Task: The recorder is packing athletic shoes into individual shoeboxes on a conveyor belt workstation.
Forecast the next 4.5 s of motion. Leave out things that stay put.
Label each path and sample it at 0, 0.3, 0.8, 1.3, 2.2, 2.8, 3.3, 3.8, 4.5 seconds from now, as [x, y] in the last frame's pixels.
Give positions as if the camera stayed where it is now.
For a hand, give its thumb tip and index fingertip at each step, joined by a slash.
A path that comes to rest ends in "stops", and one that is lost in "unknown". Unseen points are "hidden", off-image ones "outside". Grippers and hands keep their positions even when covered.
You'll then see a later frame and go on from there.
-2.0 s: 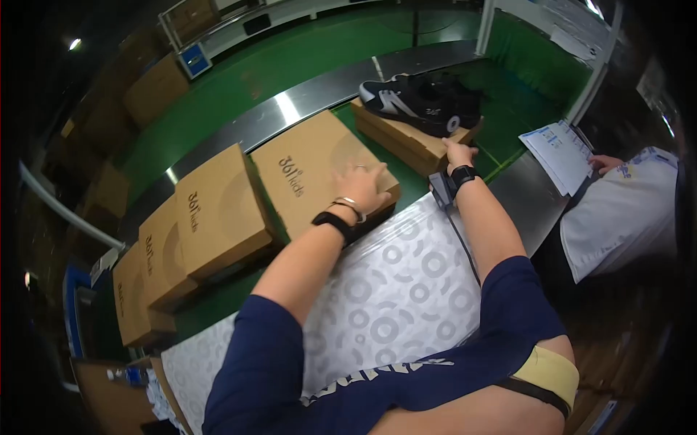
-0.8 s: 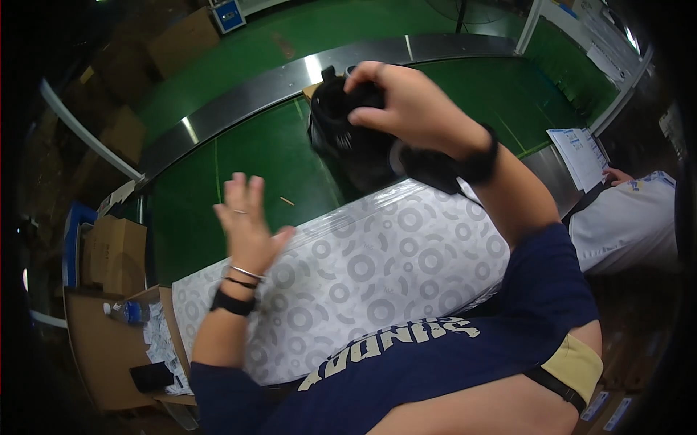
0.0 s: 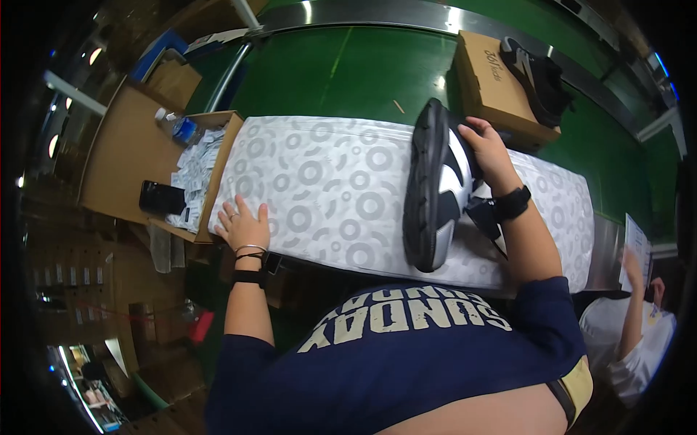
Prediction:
black and white sneaker: [439, 185] [440, 188] [437, 216] [437, 216] hidden hidden hidden hidden hidden
black and white sneaker: [536, 80] [536, 80] [536, 80] [536, 80] [536, 80] [525, 77] [546, 186] [514, 218] [514, 218]
white patterned wrapping paper sheet: [370, 196] [367, 193] [361, 161] [365, 201] [463, 200] [457, 189] [452, 180] [451, 221] [464, 205]
left hand: [262, 207]/[235, 196] [262, 209]/[246, 196] [395, 223]/[408, 205] [368, 186]/[371, 162] [461, 203]/[481, 167] unknown
right hand: [459, 127]/[463, 121] [466, 131]/[470, 124] [377, 130]/[385, 110] [408, 130]/[394, 71] [535, 237]/[536, 229] [537, 71]/[540, 65] [564, 210]/[578, 190] [569, 261]/[572, 254] [572, 232]/[572, 231]

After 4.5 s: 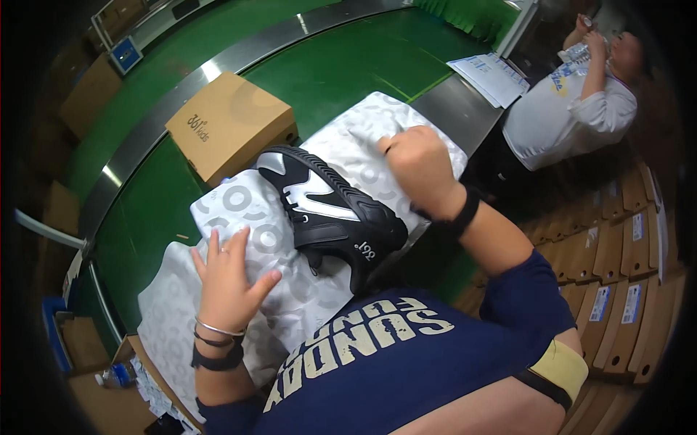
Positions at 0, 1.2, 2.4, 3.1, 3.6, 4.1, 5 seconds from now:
white patterned wrapping paper sheet: [289, 250] [298, 217] [291, 194] [181, 129] [173, 159] stops
white patterned wrapping paper sheet: hidden hidden [285, 299] [285, 299] [281, 256] [296, 239] [282, 229]
left hand: [271, 278]/[244, 235] [241, 243]/[203, 210] [238, 239]/[200, 230] [171, 178]/[158, 168] [155, 380]/[150, 380] [128, 340]/[122, 330] [122, 301]/[120, 298]
right hand: [395, 156]/[393, 156] [450, 99]/[451, 93] [359, 194]/[344, 167] [219, 152]/[218, 134] [319, 193]/[305, 168] [305, 201]/[292, 178] [311, 192]/[300, 171]

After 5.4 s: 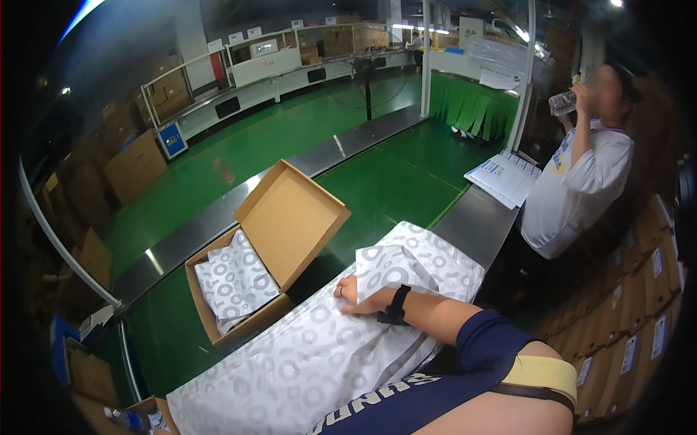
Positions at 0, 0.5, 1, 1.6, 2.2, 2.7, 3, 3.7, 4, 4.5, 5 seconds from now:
brown 361 kids shoebox with hinged lid: [240, 285] [240, 285] [240, 285] [240, 285] [234, 294] [224, 295] [222, 299] stops
white patterned wrapping paper sheet: [321, 343] [320, 355] [313, 366] [322, 360] [332, 351] [328, 353] [331, 353] [366, 331] [350, 342] [341, 339] [345, 338]
left hand: [158, 375]/[158, 374] [146, 402]/[147, 404] outside [128, 356]/[125, 349] [293, 244]/[259, 224] [224, 355]/[203, 320] [213, 328]/[201, 319] [316, 385]/[299, 347] [270, 404]/[252, 365] [262, 401]/[247, 370] [320, 385]/[304, 353]
right hand: [344, 309]/[338, 294] [344, 307]/[340, 292] [359, 280]/[357, 275] [350, 279]/[349, 277] [349, 279]/[347, 277] [352, 277]/[351, 276] [346, 279]/[343, 276] [432, 261]/[434, 238] [409, 291]/[404, 264] [398, 264]/[406, 239] [406, 248]/[414, 230]

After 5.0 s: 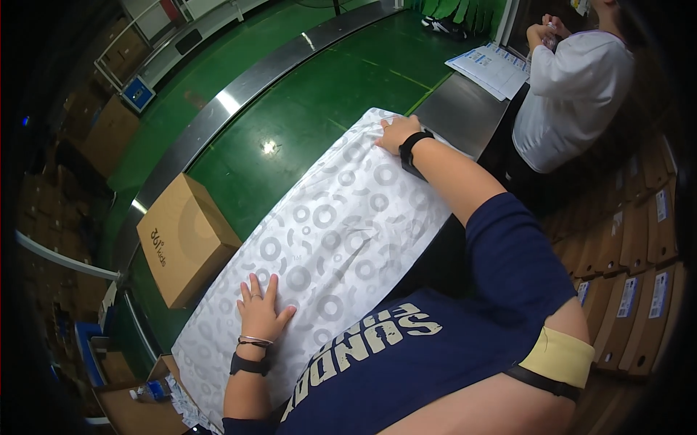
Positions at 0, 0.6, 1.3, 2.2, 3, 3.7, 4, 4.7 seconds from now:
brown 361 kids shoebox with hinged lid: [187, 239] [187, 239] [187, 239] [183, 240] [177, 253] [177, 253] [177, 253] hidden
white patterned wrapping paper sheet: [321, 250] [323, 250] [318, 258] [314, 253] [307, 287] stops
right hand: [376, 143]/[385, 122] [362, 168]/[369, 135] [378, 146]/[379, 127] [377, 152]/[389, 120] [430, 299]/[426, 300] [418, 306]/[421, 302] [440, 303]/[458, 292] [478, 333]/[483, 332]

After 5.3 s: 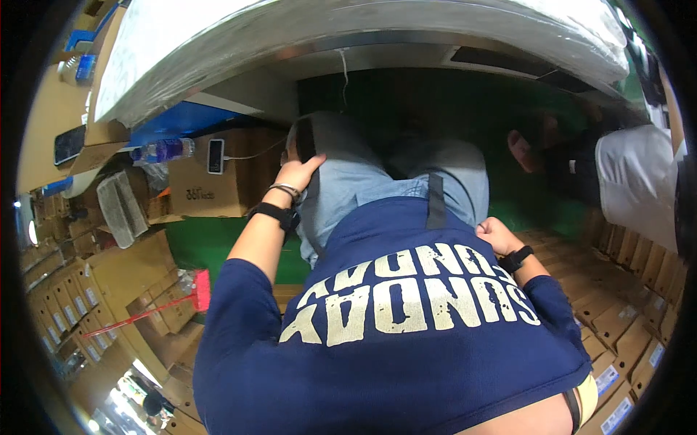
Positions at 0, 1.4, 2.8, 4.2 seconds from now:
left hand: [324, 154]/[296, 137] [226, 203]/[235, 198] [325, 166]/[307, 139] [316, 166]/[301, 141]
right hand: [476, 237]/[486, 242] [478, 241]/[481, 249] [464, 242]/[473, 248] [460, 243]/[472, 249]

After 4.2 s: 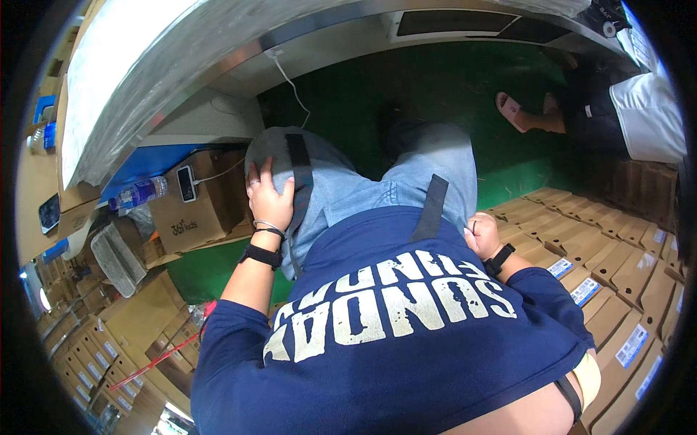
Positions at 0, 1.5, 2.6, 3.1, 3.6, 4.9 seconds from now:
white patterned wrapping paper sheet: [142, 54] [142, 54] [142, 54] [142, 54] [142, 54] outside
left hand: [290, 180]/[268, 158] [288, 179]/[266, 156] [290, 164]/[286, 153] [557, 402]/[581, 388] outside [133, 37]/[131, 29]
right hand: [462, 231]/[476, 235] [464, 232]/[477, 237] [453, 227]/[460, 229] [501, 105]/[507, 103] [514, 42]/[517, 40] outside

